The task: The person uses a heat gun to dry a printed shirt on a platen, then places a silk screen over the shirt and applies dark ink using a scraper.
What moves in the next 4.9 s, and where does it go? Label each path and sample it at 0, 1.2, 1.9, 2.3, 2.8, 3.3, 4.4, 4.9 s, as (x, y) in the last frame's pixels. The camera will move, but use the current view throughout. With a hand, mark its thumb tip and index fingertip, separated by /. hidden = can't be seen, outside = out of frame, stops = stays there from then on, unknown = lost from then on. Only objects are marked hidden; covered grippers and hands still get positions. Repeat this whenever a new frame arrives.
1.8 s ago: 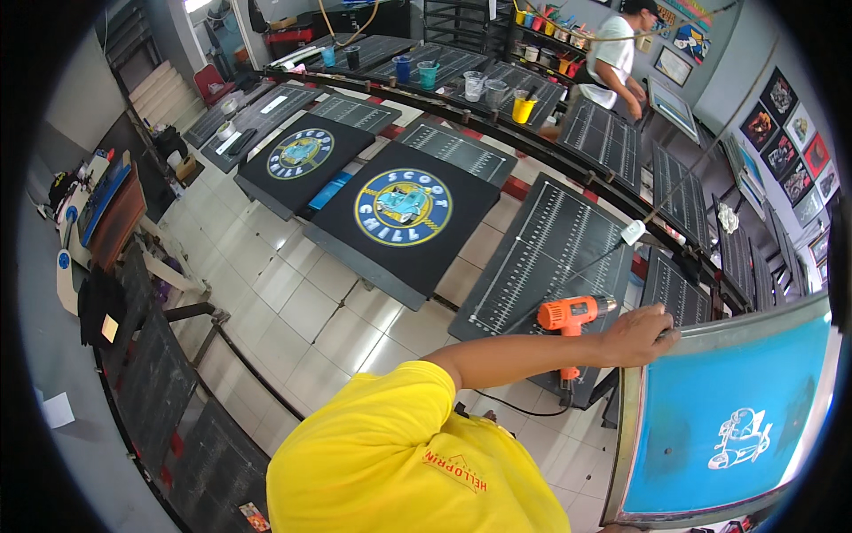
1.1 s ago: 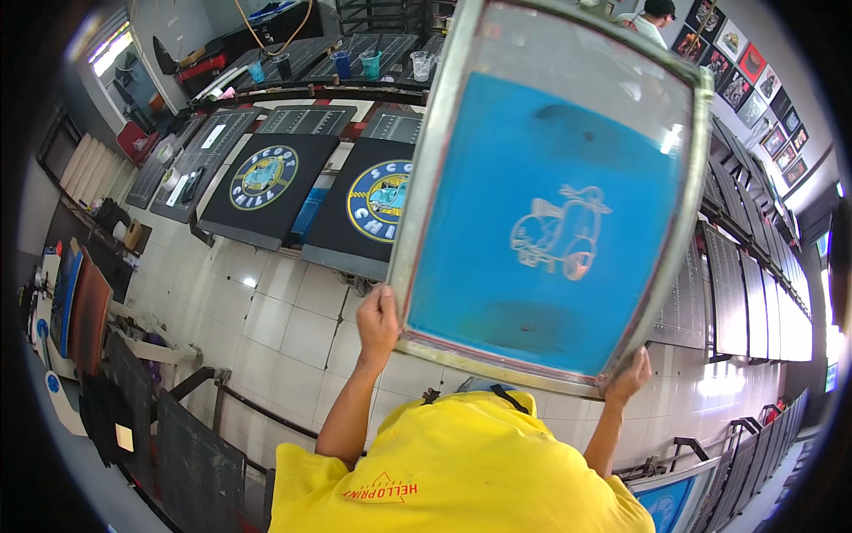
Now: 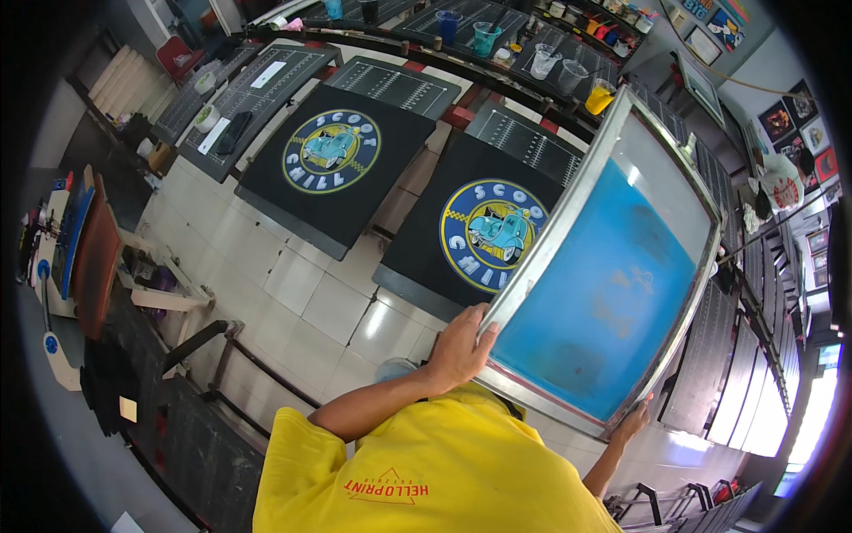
blue silk screen with scooter stencil: (612, 266) (641, 312) (683, 343) (649, 303) (538, 237) (410, 185) (347, 182) (501, 227)
left hand: (494, 325)/(491, 312) (452, 351)/(460, 312) (454, 367)/(468, 320) (439, 323)/(447, 292) (376, 260)/(385, 259) (257, 258)/(268, 274) (218, 294)/(231, 301) (338, 256)/(341, 276)
right hand: (644, 401)/(641, 399) (620, 460)/(615, 451) (621, 452)/(620, 438) (616, 441)/(614, 430) (583, 374)/(568, 385) (508, 294)/(506, 288) (455, 270)/(455, 262) (565, 344)/(565, 339)

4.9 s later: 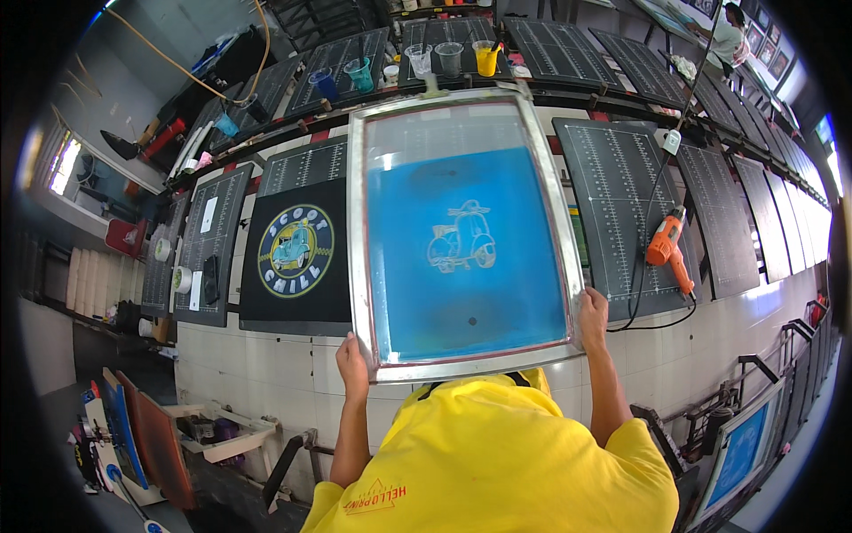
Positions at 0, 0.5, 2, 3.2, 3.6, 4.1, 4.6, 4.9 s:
left hand: (349, 334)/(362, 348) (364, 315)/(373, 331) (363, 310)/(371, 315) stops

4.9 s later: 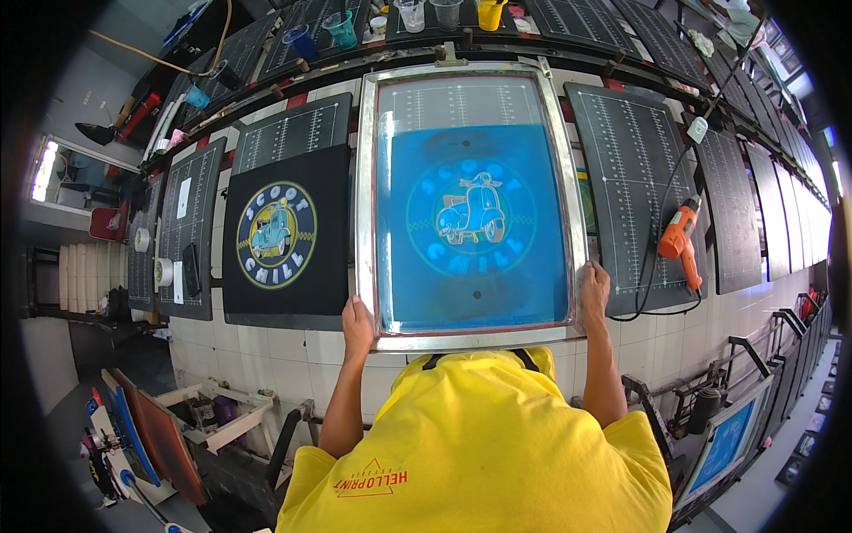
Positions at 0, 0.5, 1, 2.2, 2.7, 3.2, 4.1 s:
left hand: (354, 297)/(359, 296) (354, 297)/(360, 298) (354, 298)/(361, 302) (354, 298)/(358, 298) (353, 298)/(358, 299) (354, 298)/(360, 301) (323, 309)/(321, 298)

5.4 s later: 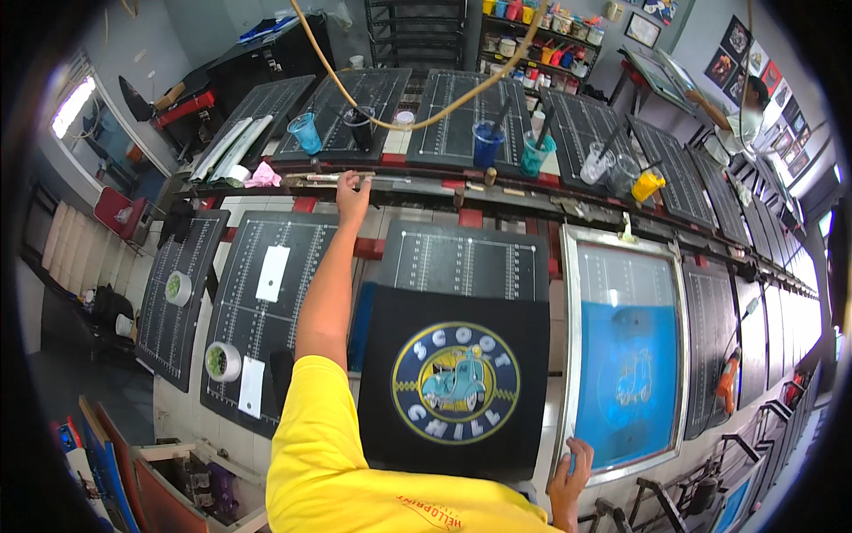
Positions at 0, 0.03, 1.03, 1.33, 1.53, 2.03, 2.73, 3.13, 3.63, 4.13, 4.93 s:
plastic cup of black ink: (359, 128) (359, 128) (338, 134) (337, 182) (378, 247) (585, 446) (629, 461) (634, 460) (631, 460) (634, 454) (640, 452)
black ink spatula: hidden hidden hidden hidden (340, 256) (606, 460) (663, 476) (654, 482) (660, 469) (659, 465) (667, 453)
left hand: (366, 178)/(349, 171) (368, 173)/(349, 166) (360, 134)/(341, 138) (360, 188)/(325, 182) (405, 259)/(367, 233) (577, 455)/(584, 426) (620, 476)/(631, 443) (623, 475)/(634, 443) (624, 473)/(632, 440) (625, 468)/(636, 436) (632, 465)/(641, 434)
right hand: (567, 455)/(569, 444) (568, 454)/(569, 442) (565, 436)/(573, 426) (560, 453)/(567, 441) (565, 462)/(567, 447) (596, 490)/(614, 466) (659, 484)/(664, 474) (653, 486)/(654, 482) (654, 473)/(657, 468) (657, 464)/(660, 461) (662, 457)/(667, 453)

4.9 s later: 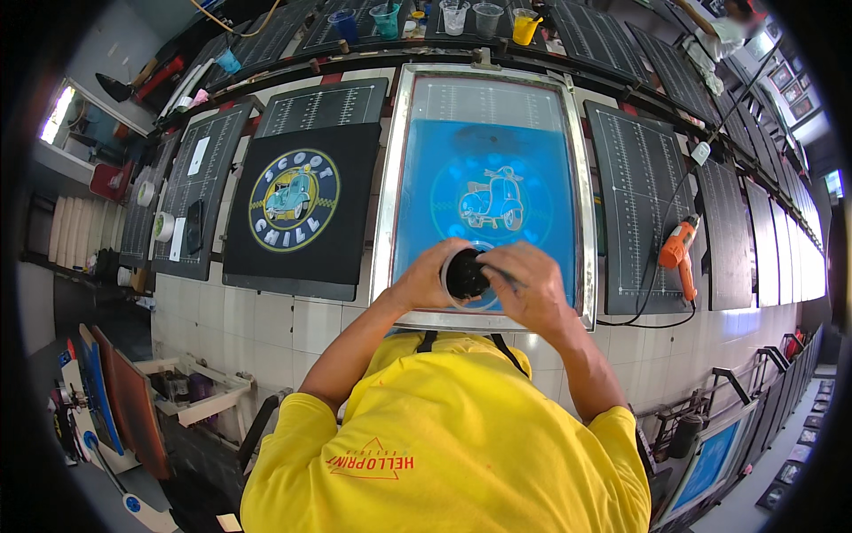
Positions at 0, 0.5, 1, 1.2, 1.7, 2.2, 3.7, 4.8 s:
black ink spatula: (495, 270) (504, 267) (492, 292) (503, 285) (509, 267) (498, 282) (492, 281) (504, 278)

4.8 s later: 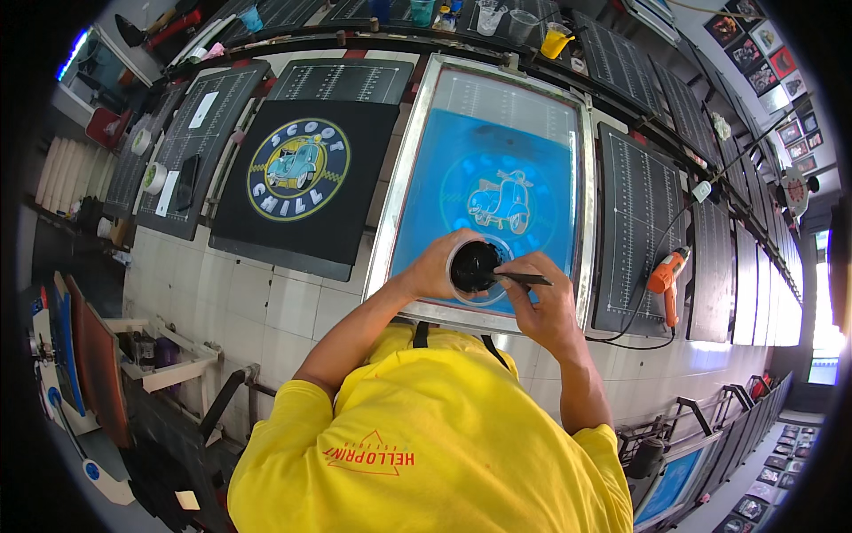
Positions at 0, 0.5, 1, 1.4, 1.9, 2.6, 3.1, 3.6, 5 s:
plastic cup of black ink: (477, 268) (489, 227) (509, 168) (524, 147) (532, 138) (472, 130) (456, 126) (498, 127) (487, 129)
black ink spatula: (516, 277) (547, 238) (547, 195) (561, 172) (555, 170) (527, 161) (520, 169) (553, 189) (514, 166)
left hand: (481, 300)/(487, 245) (489, 245)/(492, 203) (502, 182)/(518, 148) (509, 153)/(533, 128) (517, 142)/(543, 119) (460, 141)/(471, 110) (446, 141)/(450, 108) (486, 142)/(490, 109) (473, 141)/(490, 111)
right hand: (506, 279)/(504, 266) (537, 242)/(539, 225) (543, 193)/(542, 185) (555, 167)/(555, 158) (562, 170)/(553, 168) (536, 163)/(527, 161) (530, 175)/(525, 170) (559, 197)/(557, 192) (520, 165)/(511, 168)

